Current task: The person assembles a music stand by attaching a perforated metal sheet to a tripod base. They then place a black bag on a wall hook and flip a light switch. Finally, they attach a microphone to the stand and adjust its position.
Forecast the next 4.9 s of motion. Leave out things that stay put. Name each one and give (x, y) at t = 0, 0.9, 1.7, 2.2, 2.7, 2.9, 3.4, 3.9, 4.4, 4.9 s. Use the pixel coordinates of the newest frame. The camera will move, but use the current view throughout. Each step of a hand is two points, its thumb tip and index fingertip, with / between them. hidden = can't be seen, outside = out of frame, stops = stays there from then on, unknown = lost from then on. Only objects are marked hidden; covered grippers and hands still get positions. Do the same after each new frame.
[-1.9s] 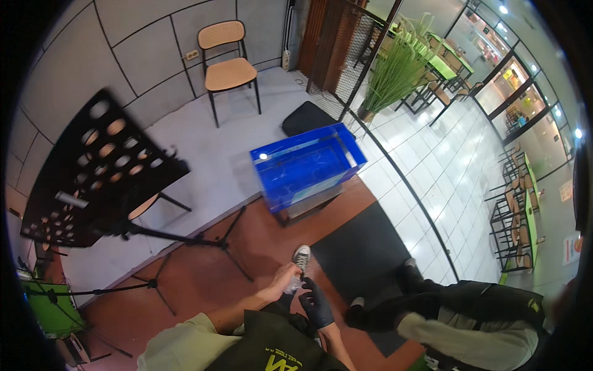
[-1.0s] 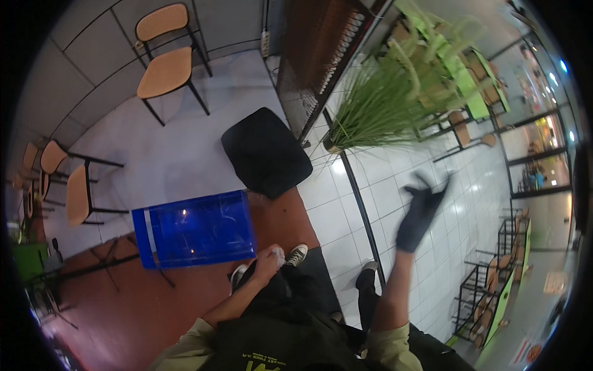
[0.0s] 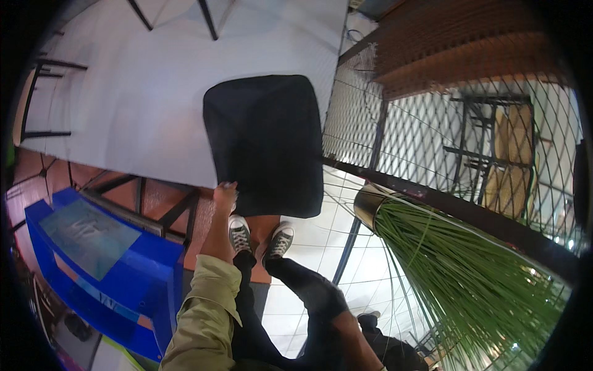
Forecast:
black fabric bag: (265, 146) (283, 288) hidden outside outside outside outside outside outside outside
crumpled clear plastic wrap: (233, 198) (329, 317) outside hidden hidden hidden hidden hidden hidden hidden
left hand: (234, 185)/(229, 184) (317, 323)/(319, 307) outside unknown
right hand: (309, 293)/(308, 280) (404, 312)/(395, 289) unknown

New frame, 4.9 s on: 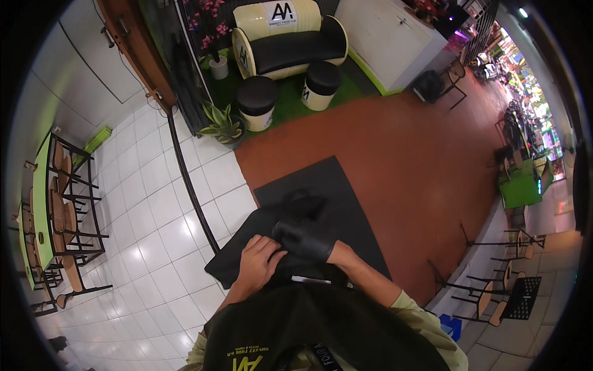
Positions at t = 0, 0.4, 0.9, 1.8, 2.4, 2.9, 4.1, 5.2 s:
black fabric bag: (273, 232) (172, 163) (124, 119) (54, 120) (49, 113) (73, 94) (84, 66) (56, 75)
grey cabinet door with brown inner side: (76, 82) (76, 82) (76, 82) (76, 82) (76, 82) (76, 82) (39, 83) (33, 105)
left hand: (281, 252)/(277, 248) (182, 190)/(177, 187) (100, 161)/(94, 164) (49, 162)/(48, 160) (46, 123)/(46, 120) (77, 67)/(80, 61) (60, 97)/(58, 95) (59, 88)/(61, 89)
right hand: (285, 240)/(280, 236) (186, 165)/(177, 158) (133, 112)/(130, 110) (98, 85)/(96, 82) (64, 119)/(62, 118) (79, 103)/(81, 100) (94, 69)/(97, 72) (67, 72)/(68, 69)

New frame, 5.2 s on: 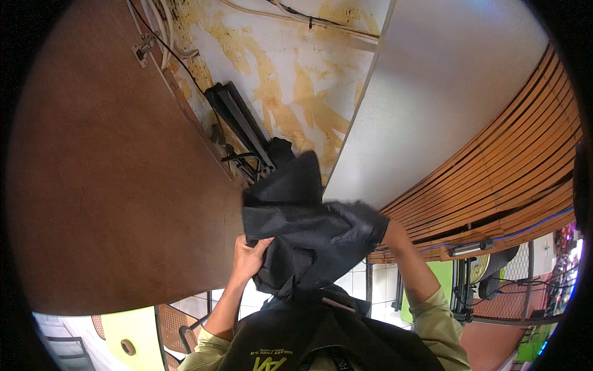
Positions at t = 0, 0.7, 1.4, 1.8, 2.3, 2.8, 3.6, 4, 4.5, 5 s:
black fabric bag: (296, 227) (273, 255) (298, 256) (279, 157) (320, 142) (336, 151) (313, 176) stops
grey cabinet door with brown inner side: (116, 181) (116, 181) (116, 181) (116, 181) (116, 181) (116, 181) (116, 181) (116, 181) (151, 182) (196, 203)
left hand: (271, 236)/(268, 227) (232, 246)/(254, 247) (283, 284)/(278, 280) (262, 186)/(254, 179) (295, 160)/(295, 147) (321, 157)/(319, 150) (302, 214)/(293, 207) (215, 318)/(209, 319) (209, 300)/(203, 298) (234, 304)/(224, 298)
right hand: (337, 235)/(328, 210) (289, 286)/(300, 272) (297, 209)/(277, 197) (296, 149)/(288, 129) (335, 209)/(335, 196) (330, 195)/(334, 182) (337, 192)/(339, 185) (332, 190)/(333, 185) (296, 237)/(299, 240) (304, 195)/(303, 197)

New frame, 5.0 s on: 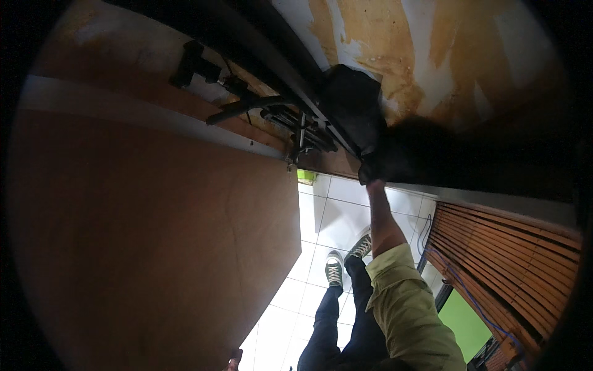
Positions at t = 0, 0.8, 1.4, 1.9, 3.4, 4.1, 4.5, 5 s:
black fabric bag: (408, 153) (393, 211) (393, 211) (393, 211) (393, 211) hidden hidden hidden
grey cabinet door with brown inner side: (153, 241) hidden hidden hidden hidden hidden hidden (441, 300)
left hand: (240, 339)/(230, 326) (242, 308)/(232, 293) (241, 318)/(232, 303) (248, 316)/(241, 301) (255, 336)/(237, 317) (438, 284)/(399, 236) (427, 84)/(365, 20) (383, 335)/(384, 325)
right hand: (377, 161)/(373, 160) (259, 142)/(248, 88) unknown

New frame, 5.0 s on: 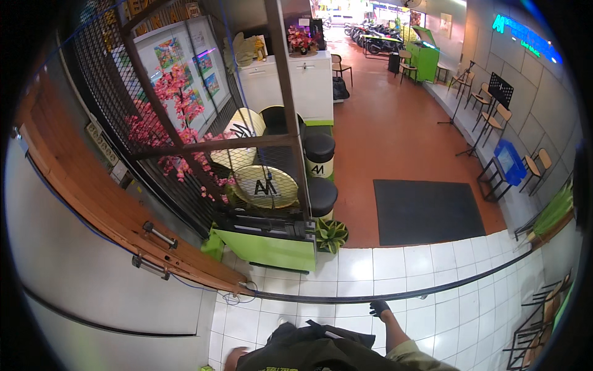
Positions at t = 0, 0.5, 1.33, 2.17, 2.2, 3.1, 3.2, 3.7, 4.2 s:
left hand: (241, 347)/(243, 345) (307, 274)/(306, 276) (374, 191)/(374, 193) (411, 126)/(410, 127) (413, 124)/(411, 125) (404, 111)/(404, 112) (403, 104)/(402, 106) (418, 81)/(417, 82) (413, 83)/(413, 84)
right hand: (372, 303)/(369, 304) (405, 322)/(401, 323) (438, 247)/(435, 250) (449, 161)/(447, 162) (450, 160)/(448, 161) (441, 98)/(439, 99) (439, 99)/(438, 100) (440, 89)/(439, 91) (444, 80)/(442, 81)

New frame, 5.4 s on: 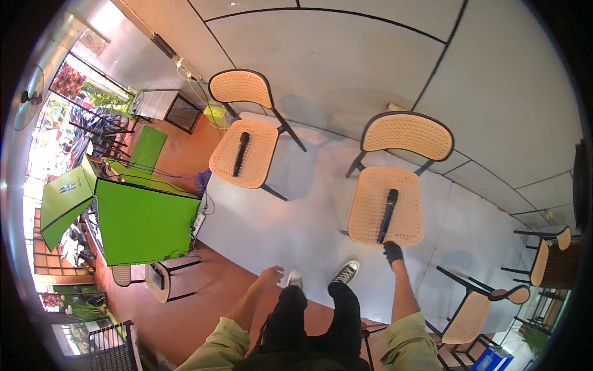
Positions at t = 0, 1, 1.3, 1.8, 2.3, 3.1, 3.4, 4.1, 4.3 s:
black wireless microphone: (387, 215) (377, 211) (367, 255) (424, 354) hidden hidden hidden hidden hidden
black wireless microphone: (241, 154) (221, 158) (245, 190) (382, 256) (477, 309) outside outside outside outside
left hand: (273, 279)/(274, 276) (222, 165)/(219, 162) (242, 195)/(239, 193) (380, 259)/(377, 253) (473, 316)/(473, 310) outside outside stops
right hand: (373, 246)/(370, 245) (368, 219)/(375, 222) (349, 253)/(355, 257) (416, 337)/(416, 337) outside unknown

